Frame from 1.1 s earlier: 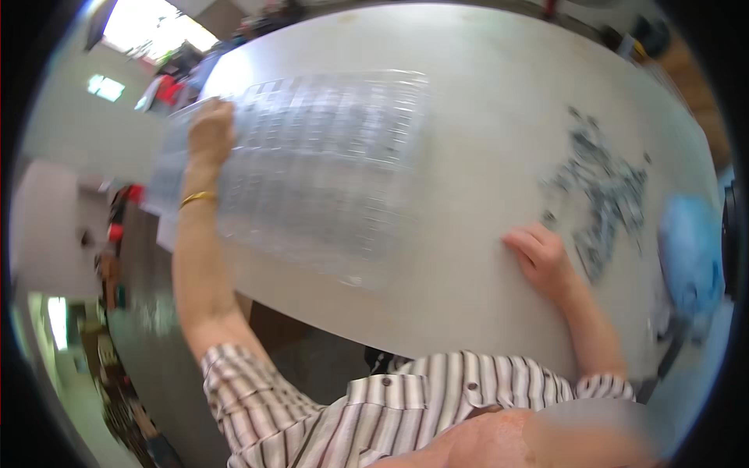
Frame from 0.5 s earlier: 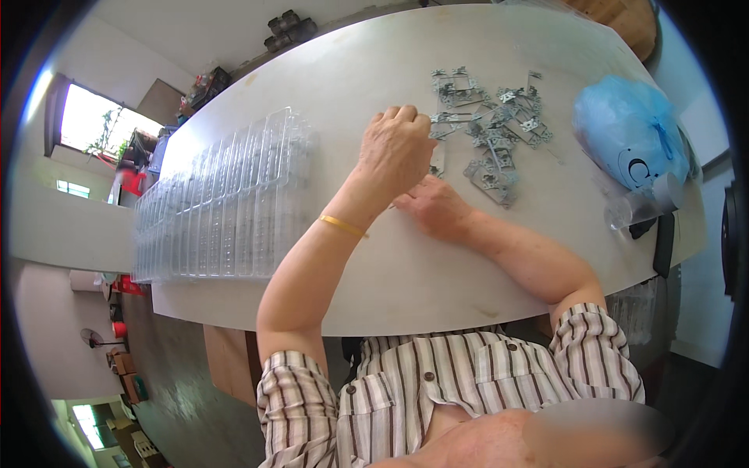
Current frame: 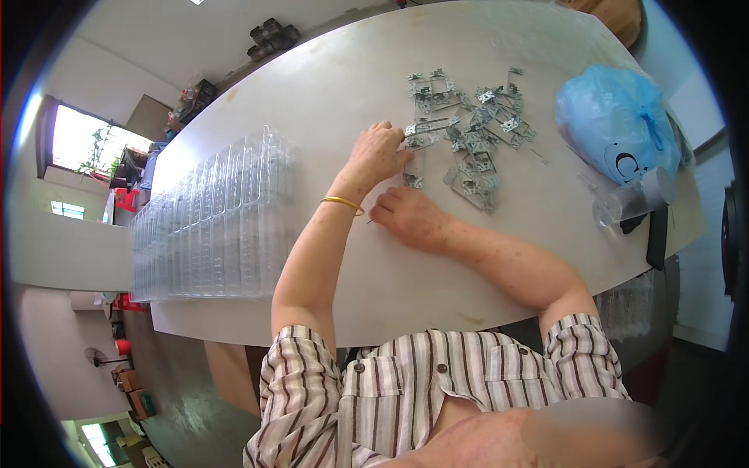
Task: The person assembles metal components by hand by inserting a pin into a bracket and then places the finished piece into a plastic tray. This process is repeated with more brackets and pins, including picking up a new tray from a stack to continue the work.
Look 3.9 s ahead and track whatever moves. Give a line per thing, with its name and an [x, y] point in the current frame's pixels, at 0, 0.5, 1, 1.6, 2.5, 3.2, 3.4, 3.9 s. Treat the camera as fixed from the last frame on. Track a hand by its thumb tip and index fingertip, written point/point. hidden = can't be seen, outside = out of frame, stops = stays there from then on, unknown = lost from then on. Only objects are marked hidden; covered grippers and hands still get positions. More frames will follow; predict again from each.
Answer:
metal bracket: [426, 125] [384, 152] [384, 186] [380, 228] [358, 208] [373, 215] [371, 216] [347, 217]
thin metal pin: [371, 221] [384, 213] [404, 193] [385, 195] [358, 184] [364, 192] [372, 159] [364, 193]
left hand: [408, 155]/[397, 142] [382, 164]/[385, 171] [397, 204]/[381, 190] [369, 196]/[384, 207] [346, 201]/[360, 190] [373, 219]/[379, 201] [364, 219]/[381, 204] [334, 204]/[359, 197]
right hand: [386, 222]/[381, 218] [396, 215]/[394, 212] [413, 168]/[412, 165] [392, 187]/[392, 183] [366, 184]/[369, 181] [367, 193]/[373, 198] [372, 166]/[375, 172] [372, 195]/[375, 197]

